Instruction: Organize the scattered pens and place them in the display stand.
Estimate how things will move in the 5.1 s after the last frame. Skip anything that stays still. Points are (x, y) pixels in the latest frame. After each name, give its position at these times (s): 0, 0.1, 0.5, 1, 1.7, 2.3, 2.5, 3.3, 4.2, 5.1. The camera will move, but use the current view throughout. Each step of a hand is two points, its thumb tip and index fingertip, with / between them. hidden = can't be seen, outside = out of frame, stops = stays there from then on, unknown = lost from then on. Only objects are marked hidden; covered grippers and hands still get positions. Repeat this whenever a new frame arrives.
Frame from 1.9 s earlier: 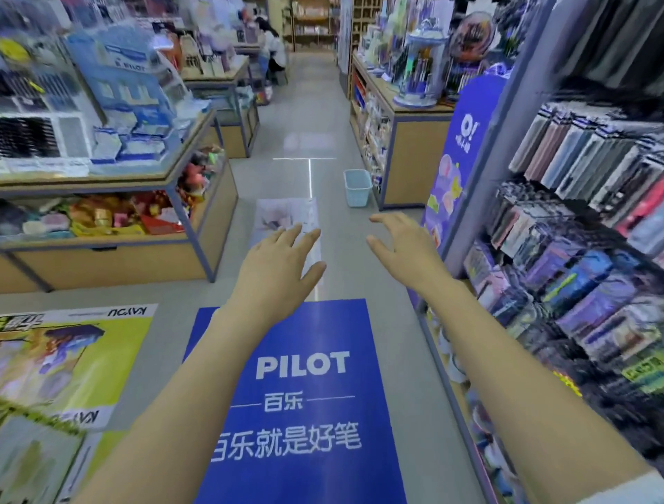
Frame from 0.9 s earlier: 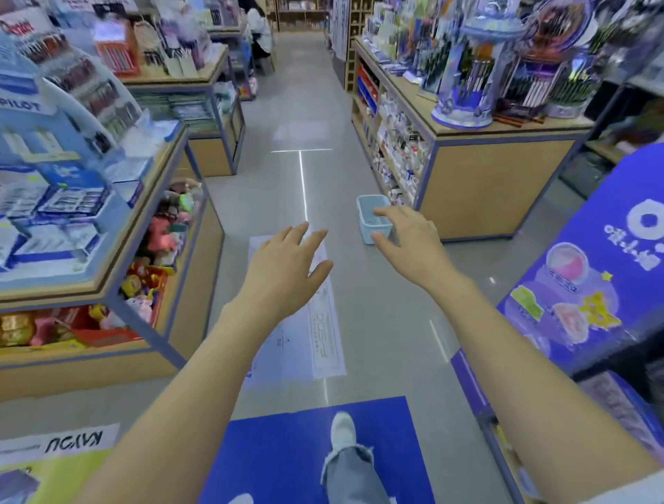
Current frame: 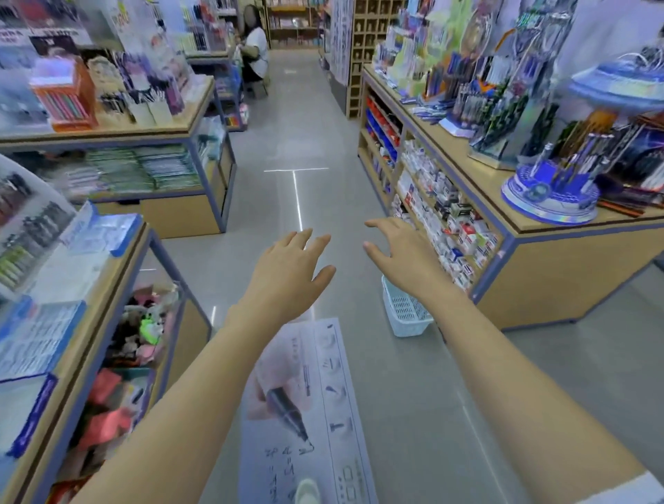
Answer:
left hand: (333, 262)/(328, 226) (321, 229)/(318, 200) (323, 159)/(321, 142) (338, 99)/(337, 89) (354, 71)/(357, 65) (391, 80)/(396, 79) (396, 91)/(402, 89) (402, 99)/(407, 99) (414, 99)/(410, 102) (419, 107)/(415, 105)
right hand: (367, 240)/(368, 221) (353, 213)/(354, 197) (348, 156)/(351, 149) (357, 102)/(358, 98) (368, 75)/(371, 73) (402, 83)/(403, 83) (408, 93)/(408, 95) (409, 102)/(408, 102) (420, 105)/(425, 108) (419, 110)/(418, 111)

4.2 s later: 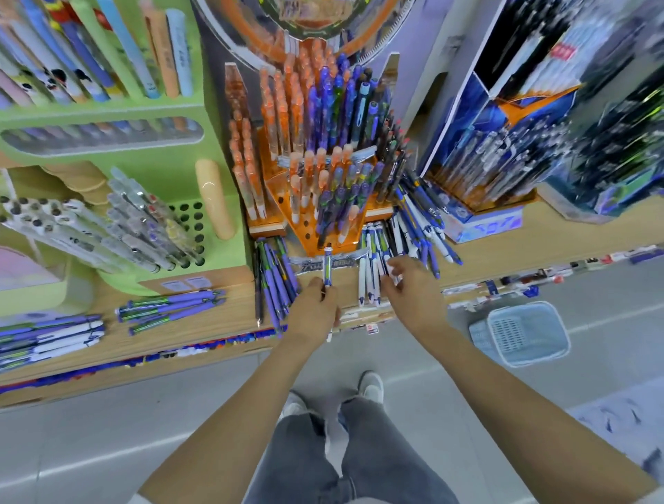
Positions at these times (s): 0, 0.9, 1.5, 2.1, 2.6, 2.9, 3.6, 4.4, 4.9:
bunch of white pens with green grips: (368, 266) (362, 267) (364, 266) (365, 272) (369, 278) (368, 274) (367, 279) (373, 292) (429, 284)
small bunch of white pens with green grips: (384, 255) (384, 258) (389, 257) (394, 258) (402, 261) (398, 255) (404, 261) (411, 267) (489, 279)
left hand: (331, 289)/(332, 300) (367, 277)/(355, 288) (378, 275)/(372, 294) (383, 284)/(381, 290) (381, 296)/(383, 297) (378, 288)/(383, 285) (374, 297)/(376, 297) (378, 316)/(379, 311) (441, 312)/(444, 303)
right hand: (384, 275)/(389, 263) (374, 279)/(391, 284) (376, 277)/(392, 280) (385, 276)/(395, 285) (403, 283)/(402, 288) (395, 274)/(395, 285) (401, 285)/(394, 286) (405, 288)/(398, 291) (480, 296)/(469, 300)

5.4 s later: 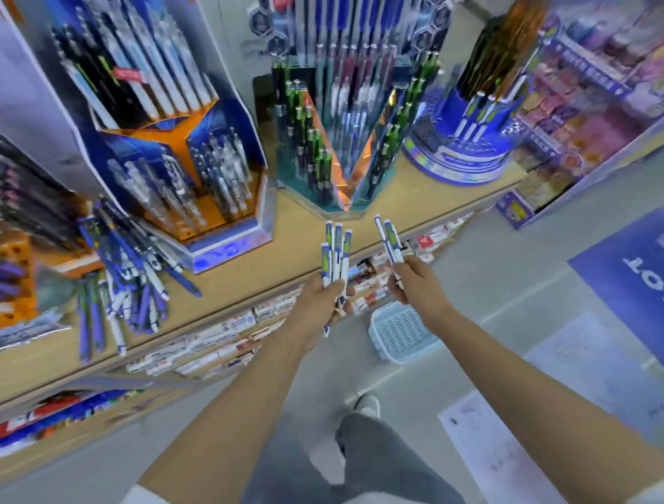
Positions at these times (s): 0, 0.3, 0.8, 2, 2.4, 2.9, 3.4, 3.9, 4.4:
bunch of white pens with green grips: (335, 258) (400, 222) (409, 199) (412, 186) (408, 184) (412, 183) (413, 176) stops
small bunch of white pens with green grips: (391, 244) (440, 207) (423, 181) (429, 185) (429, 188) (423, 192) (423, 187) (425, 179) (425, 179)
left hand: (341, 282)/(347, 278) (404, 243)/(409, 243) (415, 216)/(417, 218) (411, 183)/(404, 199) (417, 194)/(406, 194) (421, 199)/(406, 195) (420, 201)/(407, 195) (398, 218)/(389, 218) (311, 285)/(301, 270)
right hand: (397, 268)/(395, 273) (445, 227)/(445, 232) (430, 195)/(429, 203) (427, 190)/(429, 183) (429, 196)/(426, 178) (429, 203)/(420, 182) (417, 188)/(423, 181) (423, 188)/(415, 185) (339, 259)/(329, 247)

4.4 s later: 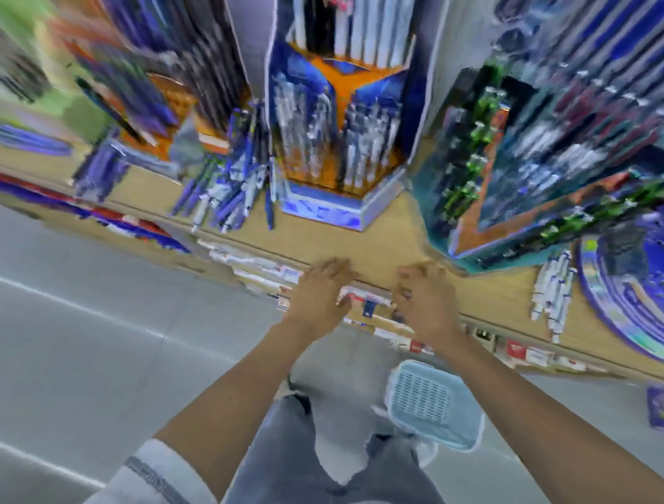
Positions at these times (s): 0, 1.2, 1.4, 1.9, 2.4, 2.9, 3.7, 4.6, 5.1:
bunch of purple pens with green grips: (95, 168) (95, 168) (95, 168) (99, 155) (91, 152) (91, 148) (78, 142) (59, 147) (54, 142)
small bunch of purple pens with green grips: (108, 173) (108, 173) (108, 173) (110, 157) (99, 154) (104, 154) (94, 148) (85, 149) (58, 141)
left hand: (350, 295)/(355, 274) (75, 173)/(75, 170) (79, 175)/(67, 169) (80, 180)/(71, 180) (84, 169)/(74, 174) (89, 170)/(68, 180) (72, 162)/(67, 168) (57, 162)/(60, 172) (56, 159)/(62, 169)
right hand: (397, 293)/(398, 274) (118, 177)/(120, 174) (114, 180)/(117, 177) (112, 168)/(121, 174) (96, 162)/(100, 175) (102, 165)/(111, 178) (104, 165)/(97, 169) (90, 169)/(95, 180) (71, 163)/(72, 170)

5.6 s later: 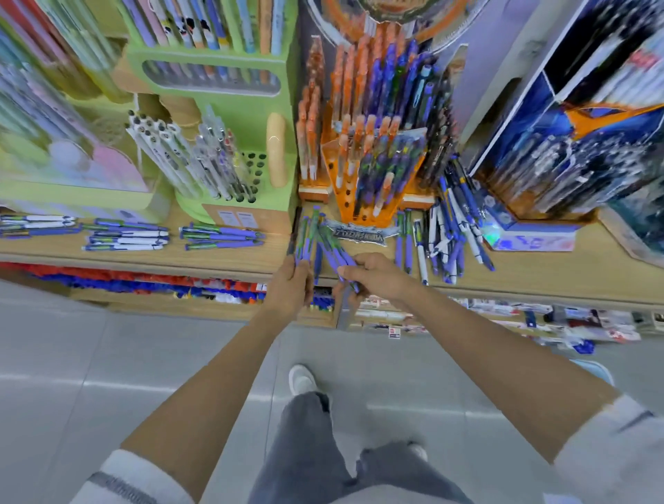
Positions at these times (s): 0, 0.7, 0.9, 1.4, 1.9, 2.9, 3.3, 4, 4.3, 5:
bunch of purple pens with green grips: (305, 241) (316, 261) (356, 276) (551, 298) (584, 257) (591, 255) stops
small bunch of purple pens with green grips: (336, 253) (340, 271) (383, 283) (619, 315) (614, 265) (608, 249) (610, 258) stops
pair of purple pens with green grips: (404, 242) (404, 242) (404, 242) (404, 242) (404, 242) (404, 242) (404, 242) (404, 242) (407, 243) (395, 262)
white pen with green grip: (420, 253) (420, 253) (420, 253) (420, 253) (420, 253) (420, 253) (421, 252) (423, 250) (422, 252) (423, 266)
left hand: (302, 260)/(308, 271) (324, 272)/(334, 282) (378, 289)/(381, 306) (581, 322)/(585, 339) (606, 281)/(615, 285) (603, 270)/(588, 251) (460, 253)/(455, 251) (411, 267)/(388, 263) (404, 263)/(393, 268) (396, 278)/(395, 288)
right hand: (339, 269)/(342, 276) (337, 291)/(331, 288) (380, 308)/(373, 308) (627, 337)/(618, 343) (625, 280)/(623, 287) (619, 271)/(615, 253) (520, 252)/(514, 250) (427, 275)/(439, 291) (428, 281)/(441, 295) (443, 289)/(441, 290)

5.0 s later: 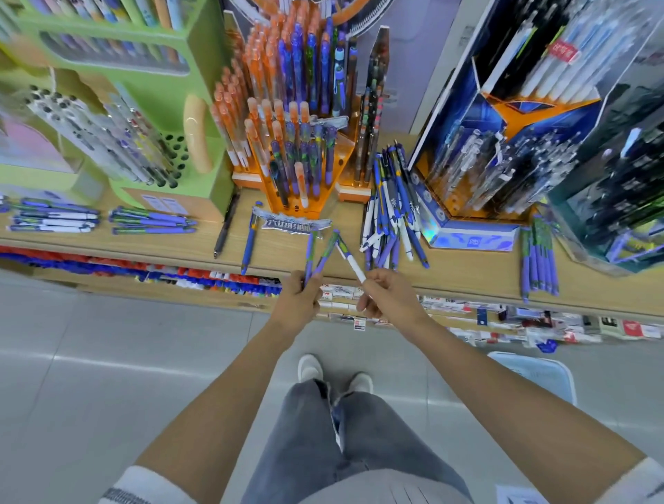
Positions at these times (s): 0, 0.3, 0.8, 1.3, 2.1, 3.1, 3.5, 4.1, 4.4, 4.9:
pair of purple pens with green grips: (317, 256) (351, 252) (476, 270) (543, 249) (530, 242) (520, 258) stops
white pen with green grip: (352, 261) (389, 269) (518, 285) (569, 266) (598, 285) outside hidden hidden hidden hidden
left hand: (318, 272)/(316, 282) (350, 276)/(350, 290) (470, 298)/(468, 301) (563, 268)/(557, 266) (574, 289)/(559, 266) (658, 318)/(658, 292) (588, 283)/(581, 287) (371, 211)/(374, 216) (382, 203)/(384, 217) (375, 204)/(379, 212)
right hand: (365, 286)/(362, 286) (397, 306)/(393, 297) (512, 319)/(518, 316) (586, 299)/(593, 294) (629, 323)/(627, 316) outside (619, 300)/(625, 302) (414, 207)/(419, 195) (397, 202)/(408, 195) (404, 199)/(406, 209)

